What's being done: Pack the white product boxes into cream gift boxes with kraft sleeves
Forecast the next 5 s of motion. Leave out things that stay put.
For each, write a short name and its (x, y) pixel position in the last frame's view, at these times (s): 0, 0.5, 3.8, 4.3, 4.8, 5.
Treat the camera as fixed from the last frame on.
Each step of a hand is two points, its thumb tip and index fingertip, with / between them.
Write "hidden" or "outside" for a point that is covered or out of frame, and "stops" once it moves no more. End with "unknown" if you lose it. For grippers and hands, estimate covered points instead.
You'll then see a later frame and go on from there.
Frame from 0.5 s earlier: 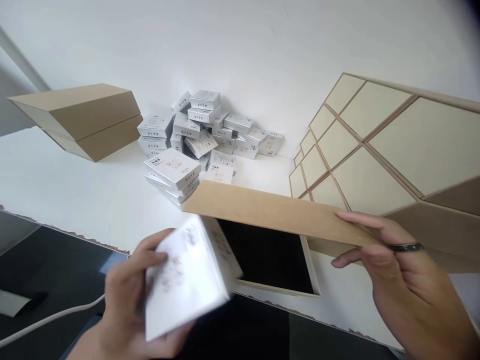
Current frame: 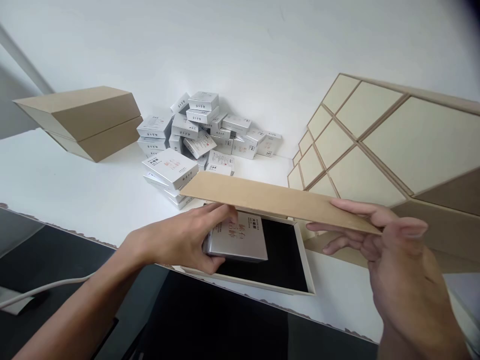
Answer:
cream gift box with kraft lid: (259, 232) (256, 236) hidden hidden hidden (253, 252)
white product box: (236, 236) (218, 239) (213, 264) stops
white product box: hidden hidden hidden (222, 173) (245, 192) (245, 194)
left hand: (215, 258)/(232, 224) (205, 259)/(220, 223) unknown
right hand: (404, 218)/(334, 203) (388, 229)/(323, 207) unknown

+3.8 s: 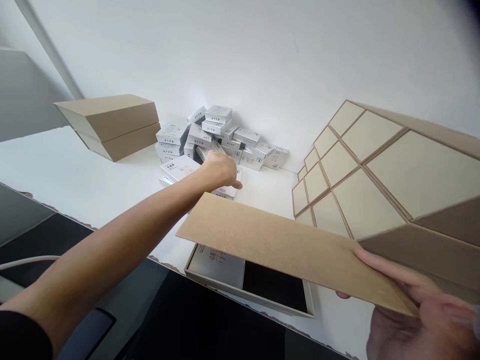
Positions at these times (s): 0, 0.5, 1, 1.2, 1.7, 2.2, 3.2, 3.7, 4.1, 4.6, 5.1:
cream gift box with kraft lid: hidden hidden hidden (257, 260) (259, 258) (266, 259) (265, 261) (268, 261) (264, 258) (265, 256) (262, 253)
white product box: hidden (230, 182) (251, 202) (250, 204) (252, 202) (254, 201) (219, 144) (232, 206) (245, 269) (278, 286) (280, 287)

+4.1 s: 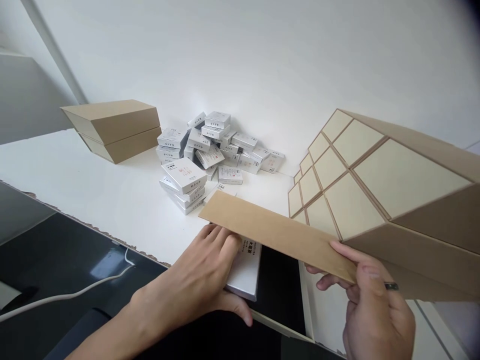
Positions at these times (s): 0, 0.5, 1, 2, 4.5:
cream gift box with kraft lid: (259, 256) (259, 254) (257, 252) (255, 256) (265, 276)
white product box: (240, 266) (271, 282) (273, 284) (272, 296) (278, 312)
left hand: (255, 309)/(239, 259) (270, 313)/(293, 250) (318, 327)/(303, 258) (269, 342)/(271, 278) (214, 212)/(212, 206)
right hand: (364, 262)/(333, 246) (359, 262)/(332, 246) (356, 260)/(329, 244) (353, 261)/(326, 245) (383, 300)/(367, 289)

